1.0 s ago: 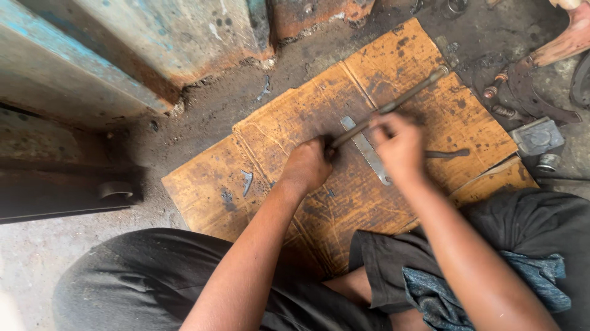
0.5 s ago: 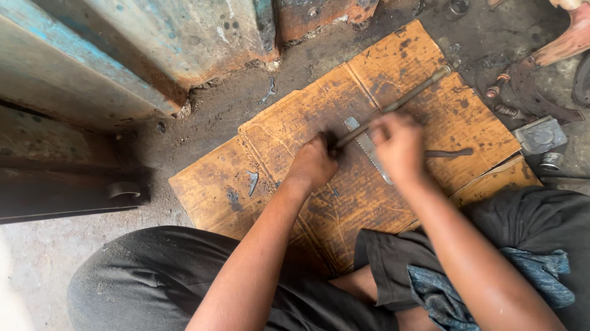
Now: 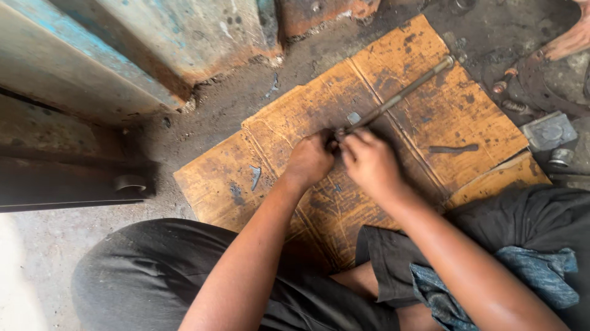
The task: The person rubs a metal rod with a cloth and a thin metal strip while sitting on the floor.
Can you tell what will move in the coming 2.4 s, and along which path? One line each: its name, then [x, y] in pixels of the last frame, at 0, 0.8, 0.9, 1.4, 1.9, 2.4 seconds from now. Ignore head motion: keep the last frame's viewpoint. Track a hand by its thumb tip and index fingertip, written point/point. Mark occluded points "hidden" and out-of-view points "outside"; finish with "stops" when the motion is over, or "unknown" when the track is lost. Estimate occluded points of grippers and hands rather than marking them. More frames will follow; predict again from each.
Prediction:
long metal rod: [392, 102] [390, 102] [388, 102] [394, 103] [397, 110] [399, 115]
right hand: [355, 141]/[356, 135] [351, 140]/[347, 134] [373, 118]/[371, 113] [380, 119]/[381, 112] [388, 120]/[389, 114] [405, 112]/[407, 104]

